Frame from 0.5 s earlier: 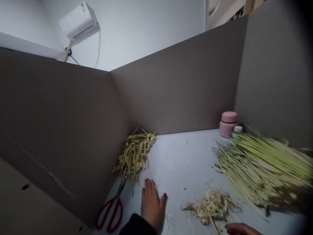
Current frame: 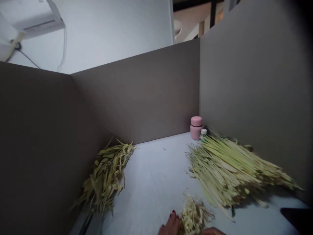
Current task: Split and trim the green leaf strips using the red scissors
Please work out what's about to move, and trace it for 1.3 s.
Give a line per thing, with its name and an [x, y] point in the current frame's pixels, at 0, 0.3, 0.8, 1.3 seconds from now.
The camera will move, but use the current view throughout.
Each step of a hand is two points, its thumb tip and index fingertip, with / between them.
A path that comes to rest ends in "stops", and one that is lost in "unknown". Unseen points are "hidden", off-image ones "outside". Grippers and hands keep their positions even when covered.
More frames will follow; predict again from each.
small pile of pale leaf trimmings: [195, 215] [192, 212] [200, 207] [186, 231]
left hand: [164, 224]/[164, 207] [177, 184]/[177, 173] [196, 201]/[200, 191] outside/[168, 220]

